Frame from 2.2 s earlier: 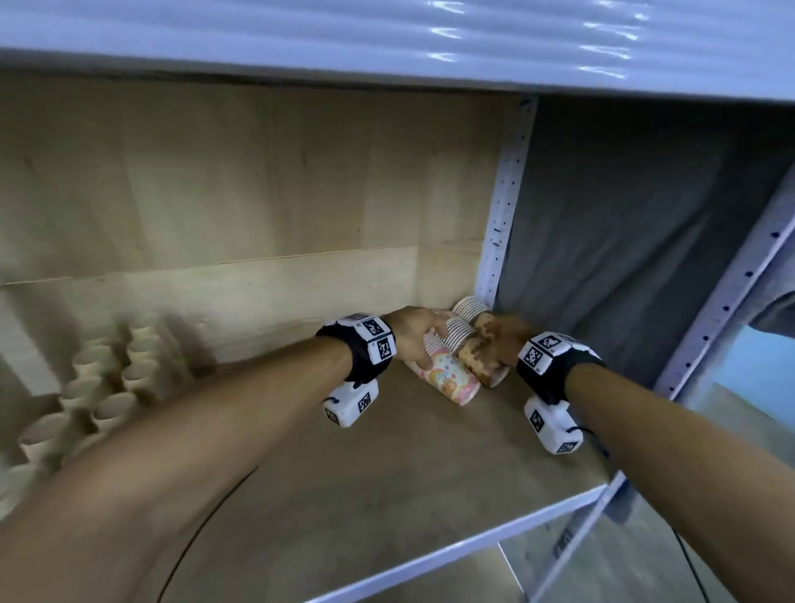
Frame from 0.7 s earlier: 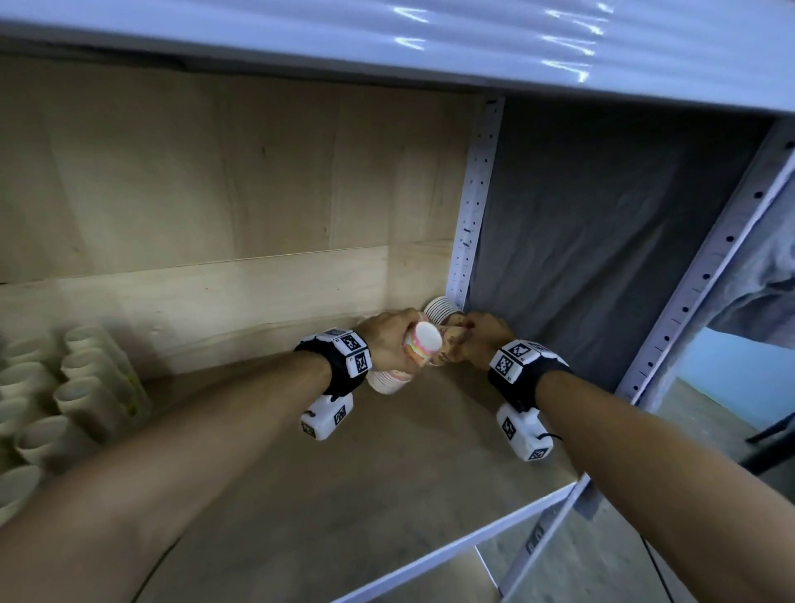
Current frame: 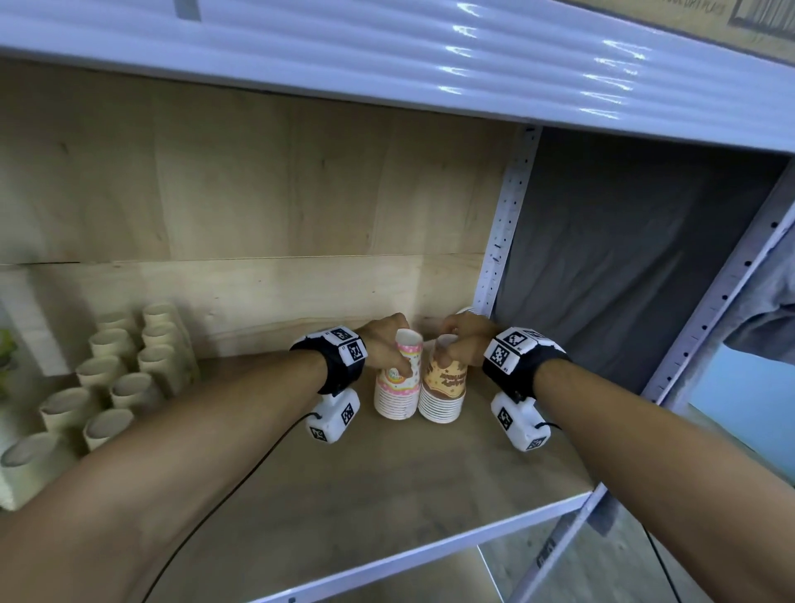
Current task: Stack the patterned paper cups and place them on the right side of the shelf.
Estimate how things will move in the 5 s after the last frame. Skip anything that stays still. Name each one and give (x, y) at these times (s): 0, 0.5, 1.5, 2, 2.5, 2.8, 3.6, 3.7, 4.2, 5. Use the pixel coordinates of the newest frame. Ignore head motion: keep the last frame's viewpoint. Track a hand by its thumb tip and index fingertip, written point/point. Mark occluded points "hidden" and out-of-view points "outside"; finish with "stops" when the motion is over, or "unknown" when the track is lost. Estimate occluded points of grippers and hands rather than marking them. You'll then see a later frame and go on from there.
pink patterned cup stack: (399, 377) (395, 383) (334, 391) (250, 394) (240, 400) (228, 366) stops
brown patterned cup stack: (443, 380) (441, 388) (384, 386) (300, 385) (287, 387) (297, 393) stops
left hand: (408, 373)/(405, 337) (405, 382)/(404, 343) (341, 361)/(344, 339) (260, 364)/(254, 350) (254, 362)/(244, 346) (264, 332)/(266, 313) (419, 315)/(418, 298) (434, 322)/(432, 303) (462, 352)/(457, 324) (452, 371)/(451, 338)
right hand: (444, 348)/(441, 347) (434, 371)/(438, 351) (381, 356)/(380, 334) (303, 349)/(297, 331) (285, 358)/(279, 332) (311, 334)/(310, 310) (469, 325)/(473, 303) (476, 330)/(484, 312) (482, 342)/(495, 326) (482, 353)/(497, 336)

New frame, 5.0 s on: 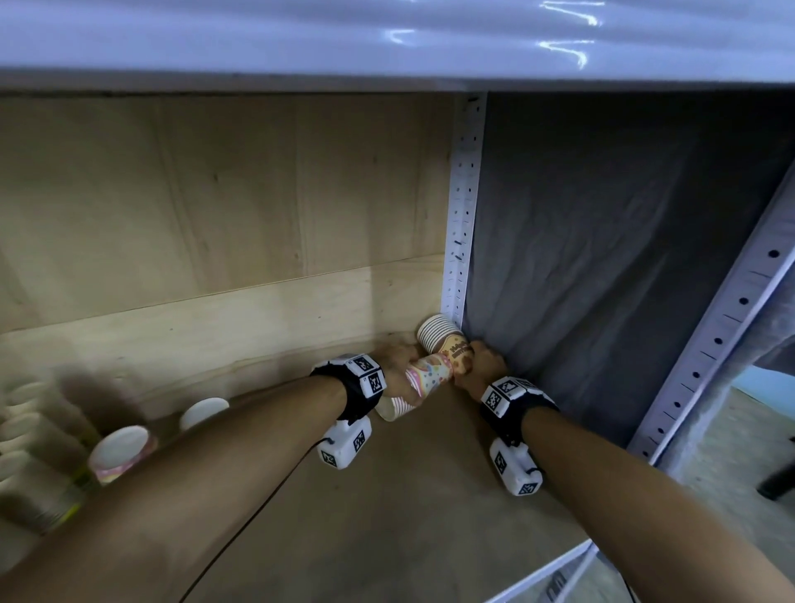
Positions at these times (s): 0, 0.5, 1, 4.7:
pink patterned cup stack: (415, 384) (412, 382) (392, 366) (335, 363)
brown patterned cup stack: (447, 344) (445, 347) (432, 388) (371, 348)
left hand: (420, 401)/(418, 358) (417, 404)/(411, 364) (402, 394)/(380, 350) (342, 327)/(338, 312)
right hand: (456, 369)/(472, 346) (454, 368)/(468, 348) (431, 334)/(450, 339) (360, 322)/(351, 315)

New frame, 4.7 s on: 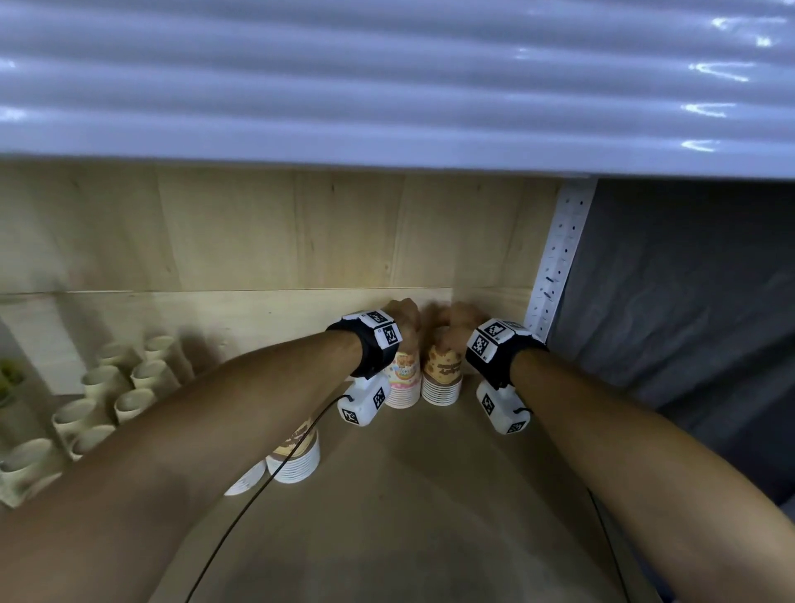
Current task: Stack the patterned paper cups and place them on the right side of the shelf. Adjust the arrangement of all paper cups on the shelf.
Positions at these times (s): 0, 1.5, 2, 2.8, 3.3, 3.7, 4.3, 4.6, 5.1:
pink patterned cup stack: (246, 479) hidden hidden (270, 458) (354, 437) (411, 423) (408, 420) (407, 422) (383, 443)
brown patterned cup stack: (294, 453) (253, 507) (249, 509) (317, 490) (439, 457) (475, 445) (472, 446) (473, 459) (450, 539)
pink patterned cup stack: (402, 375) (400, 354) stops
right hand: (433, 341)/(425, 332) (268, 405)/(262, 371) (271, 420)/(258, 390) (332, 394)/(323, 366) (427, 379)/(420, 373) (450, 382)/(449, 373) (446, 378)/(442, 373) (449, 370)/(441, 359) (353, 356)/(350, 324)

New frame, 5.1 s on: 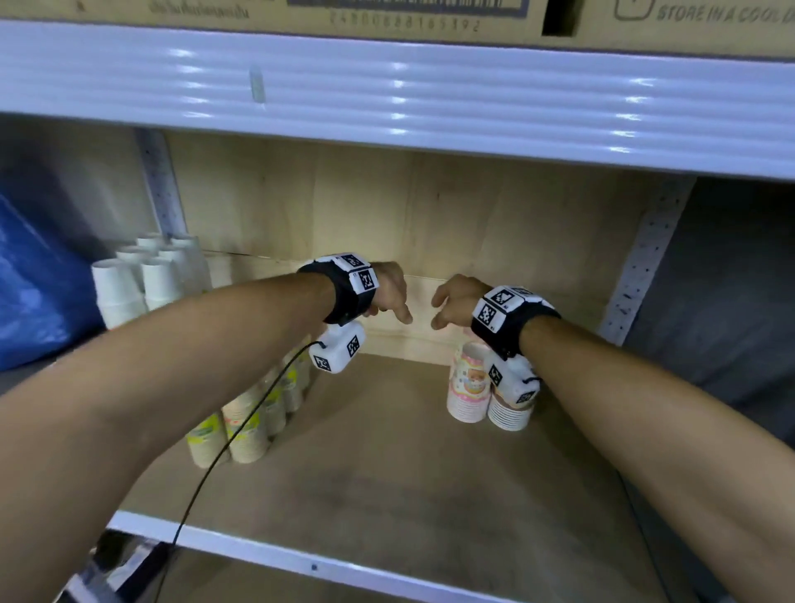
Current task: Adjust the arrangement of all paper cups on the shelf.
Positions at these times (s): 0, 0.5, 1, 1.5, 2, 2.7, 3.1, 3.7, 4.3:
tan paper cup stack: (206, 438) (206, 438) (166, 439) (165, 444) (197, 449) (322, 342) (340, 318) (342, 321) (329, 314)
tan paper cup stack: (246, 425) (246, 425) (223, 426) (220, 432) (252, 433) (366, 348) (369, 323) (367, 324) (356, 319)
left hand: (412, 324)/(397, 312) (257, 321)/(248, 314) (188, 377)/(202, 357) (191, 393)/(205, 372) (223, 383)/(236, 369) (337, 313)/(347, 306) (354, 303)/(365, 295) (361, 301)/(365, 290) (343, 284)/(347, 267)
right hand: (432, 325)/(433, 303) (294, 327)/(292, 314) (216, 377)/(224, 358) (216, 389)/(220, 375) (253, 380)/(254, 368) (376, 318)/(379, 309) (384, 303)/(387, 297) (378, 302)/(380, 296) (363, 293)/(372, 280)

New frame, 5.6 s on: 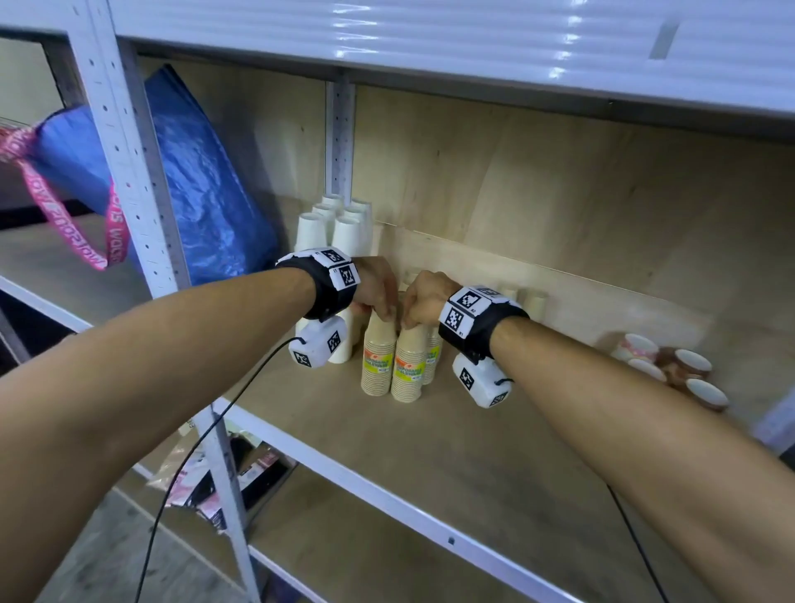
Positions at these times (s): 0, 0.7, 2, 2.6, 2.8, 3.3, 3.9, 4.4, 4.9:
tan paper cup stack: (378, 353) (392, 361) (507, 321) (504, 324) (506, 319) (503, 327) stops
tan paper cup stack: (410, 361) (430, 363) (565, 321) (565, 315) (566, 311) (546, 292) stops
tan paper cup stack: hidden hidden (406, 339) (406, 339) (406, 339) (406, 339) (396, 335) (398, 338) (452, 343)
tan paper cup stack: (430, 357) (430, 357) (430, 357) (430, 357) (430, 357) (430, 357) (425, 344) (428, 347) (486, 352)
left hand: (390, 317)/(392, 306) (408, 321)/(413, 314) (516, 304)/(515, 296) (516, 304)/(513, 296) (514, 296)/(509, 286) (455, 270)/(459, 260) (409, 306)/(410, 299) (406, 307)/(414, 299) (465, 305)/(470, 301)
right hand: (405, 327)/(410, 314) (431, 324)/(433, 316) (565, 309)/(568, 304) (558, 310)/(562, 298) (556, 301)/(563, 294) (479, 275)/(486, 264) (422, 312)/(430, 305) (428, 314)/(434, 304) (488, 317)/(495, 307)

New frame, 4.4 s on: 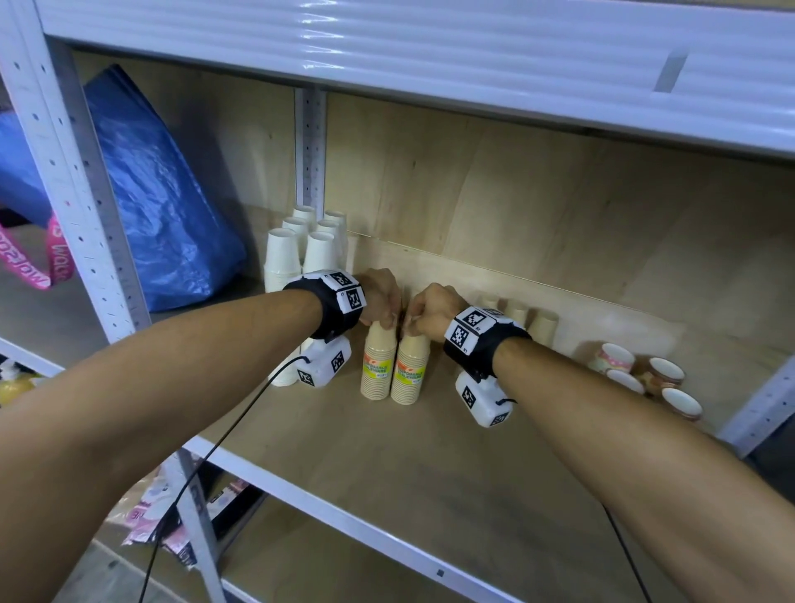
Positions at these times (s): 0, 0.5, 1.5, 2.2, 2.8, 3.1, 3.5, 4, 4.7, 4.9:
tan paper cup stack: (379, 359) (435, 364) (508, 354) (511, 356) (500, 372) hidden hidden hidden hidden hidden
tan paper cup stack: (410, 366) (470, 370) (538, 369) (540, 367) (526, 391) (526, 391) (526, 391) hidden hidden hidden
tan paper cup stack: (411, 345) (411, 345) (411, 345) (411, 345) (411, 345) (392, 329) (389, 329) (402, 340) (478, 364) (484, 365)
tan paper cup stack: (457, 329) (457, 329) (457, 329) (457, 329) (457, 329) (427, 326) (420, 323) (438, 337) (526, 376) (532, 374)
left hand: (386, 326)/(393, 316) (447, 322)/(452, 318) (522, 326)/(525, 319) (531, 322)/(527, 311) (421, 278)/(425, 266) (400, 294)/(403, 276) (395, 304)/(398, 290) (411, 310)/(416, 300) (484, 330)/(487, 318) (491, 332)/(494, 322)
right hand: (409, 333)/(415, 321) (470, 334)/(477, 323) (538, 338)/(536, 333) (542, 330)/(546, 326) (452, 293)/(458, 285) (413, 302)/(424, 288) (409, 312)/(416, 304) (429, 317)/(437, 306) (503, 343)/(511, 332) (507, 345)/(515, 338)

